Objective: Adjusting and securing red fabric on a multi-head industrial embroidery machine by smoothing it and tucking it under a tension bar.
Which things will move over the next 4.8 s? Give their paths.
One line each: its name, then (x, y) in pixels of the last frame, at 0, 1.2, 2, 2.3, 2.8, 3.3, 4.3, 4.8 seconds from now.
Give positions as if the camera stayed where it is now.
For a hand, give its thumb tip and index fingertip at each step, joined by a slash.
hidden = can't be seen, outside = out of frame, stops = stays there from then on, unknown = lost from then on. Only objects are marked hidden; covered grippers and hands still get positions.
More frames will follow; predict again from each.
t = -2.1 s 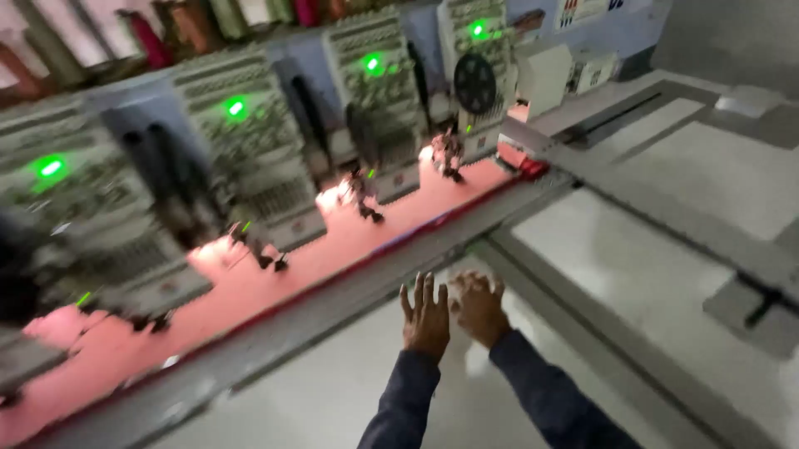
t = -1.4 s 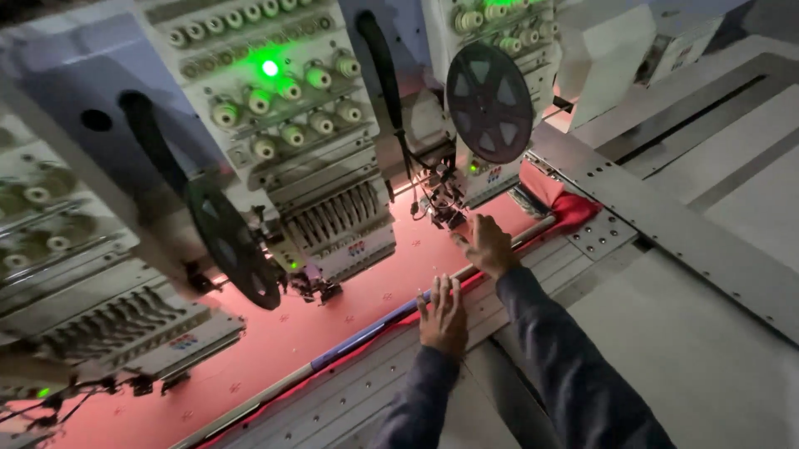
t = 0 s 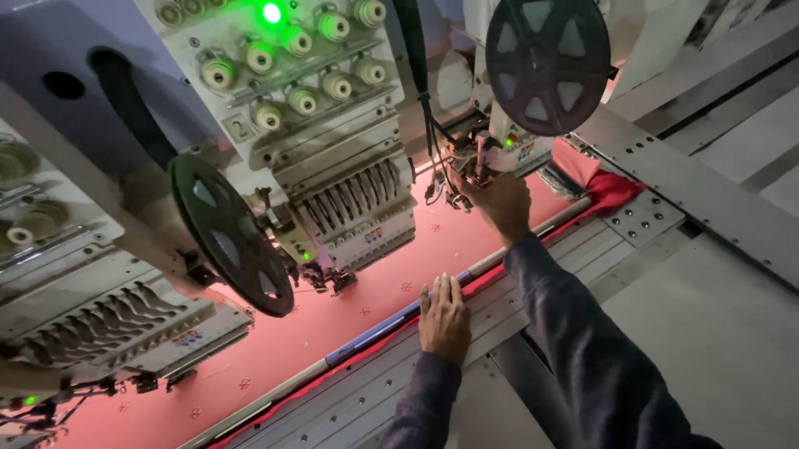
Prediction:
left hand: (466, 314)/(454, 283) (339, 362)/(336, 364) (324, 367)/(323, 369) (263, 399)/(269, 398) outside outside outside outside
right hand: (452, 176)/(480, 194) (261, 287)/(307, 294) (244, 291)/(288, 281) (249, 305)/(306, 299) (39, 440)/(70, 425) outside outside outside

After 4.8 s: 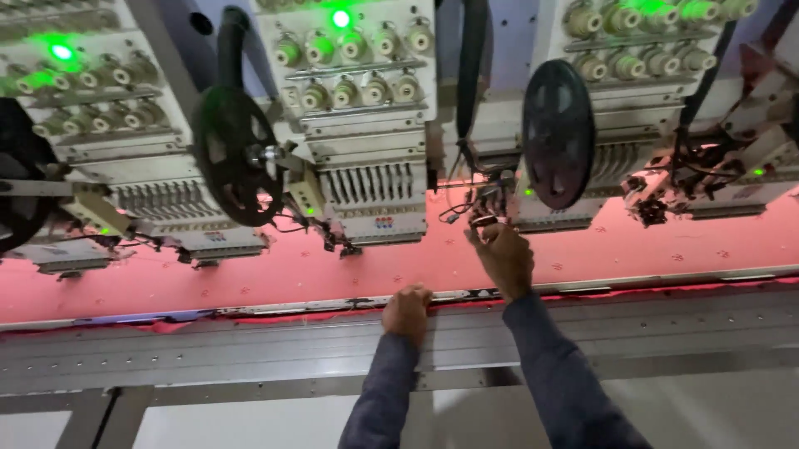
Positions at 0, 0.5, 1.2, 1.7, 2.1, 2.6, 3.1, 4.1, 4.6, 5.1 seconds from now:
silver metal clamp bar: outside outside outside outside outside outside outside outside outside (772, 253)
left hand: (426, 298)/(431, 301) (370, 302)/(372, 298) (280, 297)/(280, 298) (173, 244)/(182, 237) (171, 243)/(182, 230) (263, 396)/(274, 372) outside outside (686, 336)/(689, 322) (732, 257)/(729, 253)
right hand: (466, 229)/(481, 240) (352, 220)/(369, 232) (284, 252)/(305, 260) (147, 223)/(192, 243) (167, 225)/(193, 239) (263, 380)/(272, 376) outside outside (750, 328)/(727, 337) (767, 247)/(773, 244)

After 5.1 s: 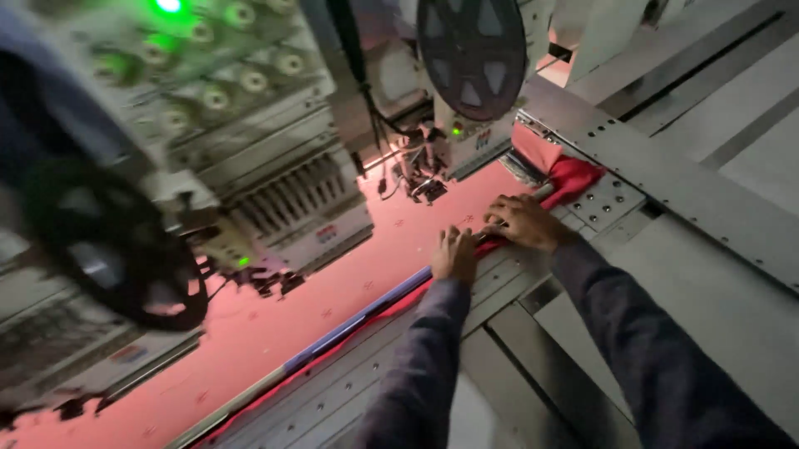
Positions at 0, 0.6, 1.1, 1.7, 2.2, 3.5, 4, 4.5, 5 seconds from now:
silver metal clamp bar: (493, 228) (496, 207) (498, 269) (498, 269) (498, 269) hidden hidden hidden hidden
blue clamp bar: (360, 319) (360, 319) (368, 300) (343, 322) (383, 350) (383, 350) hidden hidden hidden
silver metal clamp bar: (225, 409) (225, 409) (225, 409) (225, 409) (209, 409) (290, 410) (290, 410) (290, 410) hidden
silver metal clamp bar: hidden hidden outside outside outside (253, 370) (336, 380) stops
chipped silver and black clamp bar: (276, 388) (276, 388) (276, 388) (276, 388) (276, 388) (276, 388) (183, 419) (253, 364) outside
left hand: (470, 244)/(468, 239) (477, 208)/(475, 216) (372, 307)/(359, 301) (315, 351)/(299, 340) (217, 413)/(207, 405) (237, 363)/(234, 374) (163, 438)/(149, 434) (221, 377)/(218, 382) outside
right hand: (478, 231)/(488, 221) (484, 192)/(496, 199) (455, 303)/(446, 261) (328, 340)/(342, 337) (248, 406)/(228, 378) (258, 355)/(277, 350) outside/(226, 413) (227, 376)/(237, 372) outside

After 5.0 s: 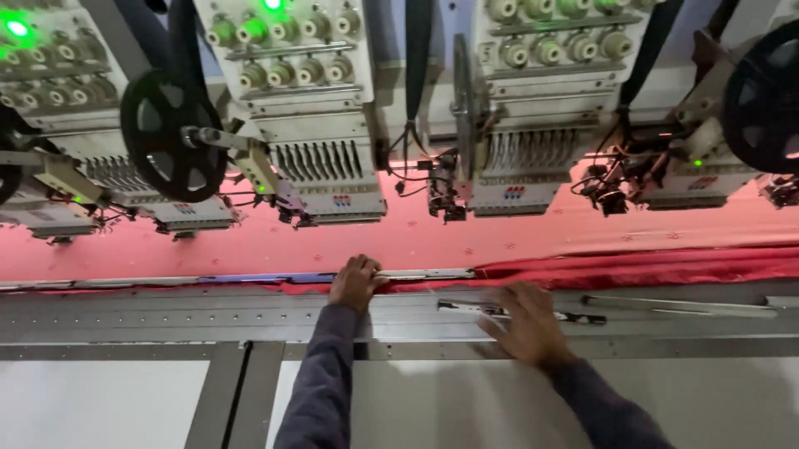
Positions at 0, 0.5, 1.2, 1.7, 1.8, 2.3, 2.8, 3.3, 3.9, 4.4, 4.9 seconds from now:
silver metal clamp bar: (412, 273) (391, 279) (404, 319) stops
blue clamp bar: (275, 278) (275, 278) (251, 279) (249, 289) (231, 317) (600, 326) stops
left hand: (388, 279)/(380, 271) (387, 268)/(380, 271) (267, 283)/(260, 273) (239, 276)/(242, 278) (218, 303)/(220, 293) (296, 397)/(289, 377) outside unknown
right hand: (476, 321)/(487, 294) (415, 275)/(416, 266) (273, 286)/(291, 261) (243, 294)/(262, 289) (231, 323)/(232, 312) (321, 402)/(322, 372) outside outside unknown

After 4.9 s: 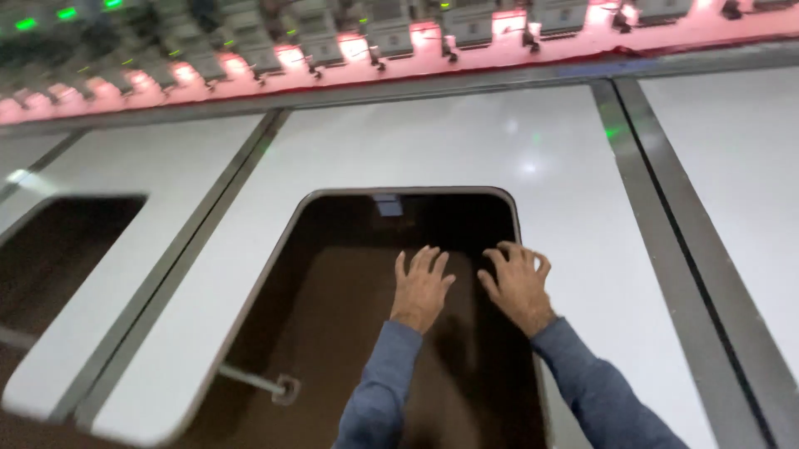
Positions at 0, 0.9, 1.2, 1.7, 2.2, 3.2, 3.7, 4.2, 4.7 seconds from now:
silver metal clamp bar: (355, 76) (355, 76) (355, 76) (355, 76) (355, 76) (504, 71) (541, 85) stops
chipped silver and black clamp bar: hidden (450, 68) (450, 68) (450, 68) (450, 68) (450, 68) (450, 68) (450, 68) (462, 83)
left hand: (455, 276)/(445, 256) (501, 107)/(500, 100) (514, 87)/(514, 83) (526, 91)/(520, 95) (528, 91)/(522, 92) (499, 82)/(497, 85) (446, 100)/(446, 93) (461, 96)/(453, 96) (456, 100)/(448, 99)
right hand: (480, 273)/(487, 254) (523, 102)/(531, 98) (532, 78)/(538, 76) (526, 29)/(532, 41) (527, 26)/(539, 38) (512, 86)/(520, 85) (465, 62)/(473, 65) (449, 34)/(462, 49) (449, 90)/(461, 84)

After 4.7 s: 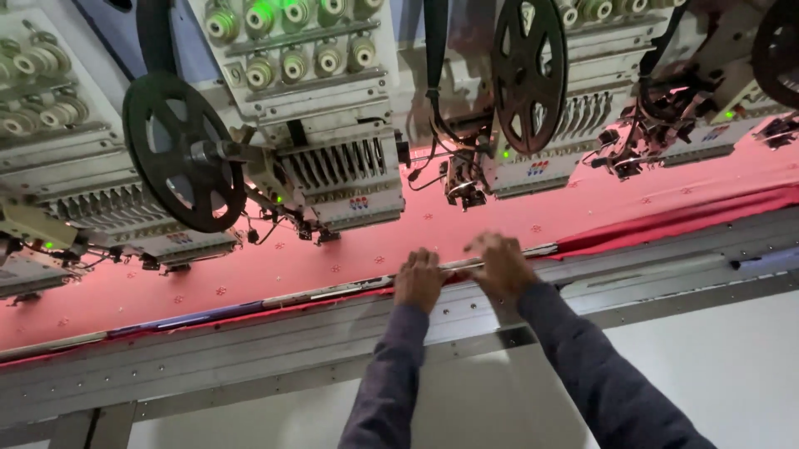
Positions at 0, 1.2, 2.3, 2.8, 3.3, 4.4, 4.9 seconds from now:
chipped silver and black clamp bar: (474, 262) (547, 295) stops
silver metal clamp bar: (327, 293) (327, 293) (368, 282) (295, 330) (332, 339) stops
blue clamp bar: (185, 319) (185, 319) (185, 319) (221, 312) (236, 308) (280, 295) (270, 295)
left hand: (454, 271)/(436, 263) (362, 285)/(359, 277) (374, 284)/(368, 275) (254, 297)/(249, 288) (246, 306)/(231, 300) (262, 300)/(257, 289) (243, 299)/(235, 296)
right hand: (451, 277)/(464, 252) (315, 223)/(344, 233) (378, 286)/(393, 273) (330, 330)/(327, 319) (232, 295)/(244, 276) (151, 224)/(204, 233) (235, 308)/(261, 286)

